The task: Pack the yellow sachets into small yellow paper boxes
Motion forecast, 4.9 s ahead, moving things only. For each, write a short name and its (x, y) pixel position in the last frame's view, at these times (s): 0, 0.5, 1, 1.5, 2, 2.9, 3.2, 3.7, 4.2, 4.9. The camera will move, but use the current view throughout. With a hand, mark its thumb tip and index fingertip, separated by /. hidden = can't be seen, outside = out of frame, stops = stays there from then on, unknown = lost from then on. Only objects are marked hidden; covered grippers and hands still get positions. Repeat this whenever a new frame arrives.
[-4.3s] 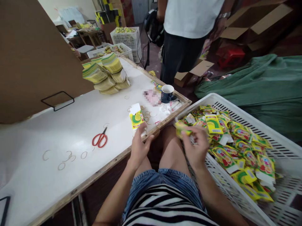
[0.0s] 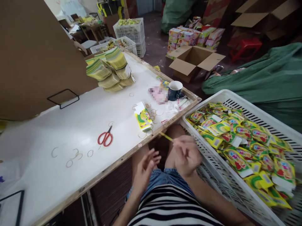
small yellow paper box: (167, 137) (148, 149) (155, 147) (161, 158) (161, 152) (160, 150) (175, 146) (216, 129) stops
small yellow paper box: (143, 117) (143, 117) (143, 117) (143, 117) (143, 117) (143, 117) (143, 117) (141, 116) (152, 127) (155, 149)
left hand: (152, 161)/(154, 152) (143, 154)/(152, 139) (153, 149)/(151, 142) (159, 161)/(156, 145) (160, 156)/(156, 140) (161, 152)/(157, 137) (172, 147)/(169, 133) (141, 126)/(136, 120) (144, 134)/(143, 130) (154, 147)/(157, 141)
right hand: (177, 144)/(175, 146) (159, 178)/(154, 177) (159, 147)/(158, 148) (164, 149)/(161, 146) (167, 143)/(161, 141) (162, 144)/(161, 136) (182, 139)/(180, 138) (182, 134)/(180, 130) (159, 137)/(156, 125) (159, 142)/(162, 132)

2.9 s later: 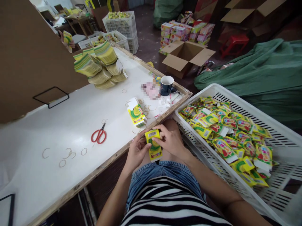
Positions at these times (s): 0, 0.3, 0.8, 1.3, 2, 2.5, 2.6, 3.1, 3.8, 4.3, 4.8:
small yellow paper box: (154, 144) (168, 139) (205, 121) (205, 121) (205, 121) (205, 121) (205, 121) (205, 121) (205, 121) (205, 121) hidden
small yellow paper box: (136, 114) (136, 114) (134, 112) (143, 121) (147, 142) (151, 139) (151, 142) (154, 157) (150, 143) (152, 143) (225, 118)
left hand: (152, 144)/(149, 131) (163, 139)/(161, 126) (134, 121)/(129, 116) (136, 128)/(135, 125) (146, 140)/(149, 135) (149, 143)/(140, 128) (149, 145)/(142, 128) (151, 157)/(147, 144) (148, 144)/(148, 131) (151, 141)/(148, 129) (133, 121)/(124, 115)
right hand: (155, 137)/(153, 130) (173, 131)/(171, 130) (172, 126)/(171, 123) (150, 130)/(146, 119) (150, 136)/(153, 125) (154, 135)/(158, 126) (155, 138)/(157, 126) (156, 141)/(156, 144) (153, 137)/(152, 130) (155, 134)/(151, 130) (202, 121)/(206, 117)

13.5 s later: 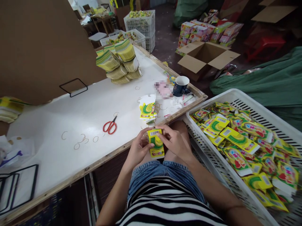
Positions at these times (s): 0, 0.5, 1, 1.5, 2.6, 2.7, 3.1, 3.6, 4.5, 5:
small yellow paper box: (156, 143) (218, 124) (218, 124) (218, 124) (218, 124) (218, 124) (218, 124) (218, 124) hidden hidden
small yellow paper box: (148, 109) (146, 109) (156, 122) (159, 132) (162, 137) (162, 141) (164, 143) (163, 139) (211, 120) (202, 114)
small yellow paper box: hidden hidden (146, 108) (146, 108) (146, 108) (146, 108) (146, 108) (146, 108) (147, 108) (152, 116)
left hand: (156, 145)/(153, 129) (144, 116)/(136, 110) (149, 128)/(149, 124) (152, 138)/(155, 134) (159, 136)/(155, 122) (159, 139)/(158, 127) (162, 143)/(158, 124) (162, 139)/(161, 128) (153, 120)/(146, 112) (149, 122)/(148, 118)
right hand: (158, 134)/(154, 129) (215, 122)/(218, 119) (160, 128)/(159, 116) (160, 130)/(164, 119) (166, 132)/(167, 123) (167, 132)/(164, 128) (169, 130)/(165, 127) (164, 135)/(163, 127) (205, 121)/(210, 117) (172, 125)/(171, 117)

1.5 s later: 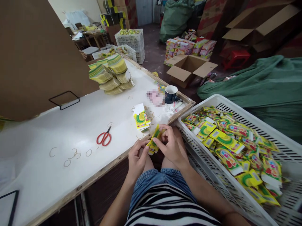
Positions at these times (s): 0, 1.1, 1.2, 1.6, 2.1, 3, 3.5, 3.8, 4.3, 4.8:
small yellow paper box: (155, 139) (158, 145) (159, 148) (160, 151) (160, 146) (200, 125) (190, 120) stops
small yellow paper box: (141, 118) (141, 118) (141, 118) (141, 118) (141, 118) (142, 117) (147, 125) (156, 138) (151, 144) (156, 150)
left hand: (149, 146)/(151, 142) (155, 144)/(150, 130) (156, 147)/(153, 135) (159, 150)/(154, 132) (158, 147)/(157, 135) (148, 128)/(141, 121) (144, 131)/(144, 126) (155, 144)/(158, 139) (150, 141)/(152, 138) (153, 149)/(150, 137)
right hand: (155, 138)/(159, 127) (162, 139)/(161, 130) (162, 140)/(160, 135) (164, 137)/(160, 134) (160, 142)/(159, 134) (196, 126)/(199, 122) (167, 132)/(164, 124) (155, 135)/(156, 127) (156, 139)/(158, 133) (159, 141)/(158, 137)

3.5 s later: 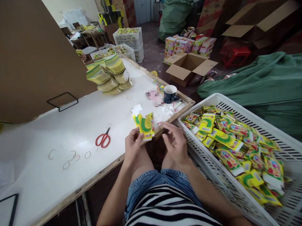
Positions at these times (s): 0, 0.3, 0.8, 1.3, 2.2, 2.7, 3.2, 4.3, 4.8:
small yellow paper box: (146, 126) (155, 140) (150, 146) (155, 153) (156, 149) (155, 150) (202, 130) (201, 133) (201, 133)
small yellow paper box: hidden (139, 119) (139, 119) (139, 119) (139, 119) (139, 119) (139, 120) (149, 145) (153, 145)
left hand: (143, 132)/(143, 128) (154, 147)/(157, 142) (149, 144)/(151, 140) (152, 152)/(149, 139) (154, 150)/(153, 138) (155, 150)/(152, 137) (139, 126)/(136, 128) (150, 143)/(154, 141) (153, 148)/(147, 131)
right hand: (166, 134)/(163, 126) (153, 137)/(155, 129) (155, 141)/(157, 135) (158, 143)/(157, 139) (158, 145)/(157, 137) (158, 143)/(155, 137) (196, 125)/(199, 120) (154, 140)/(156, 131) (157, 140)/(157, 130)

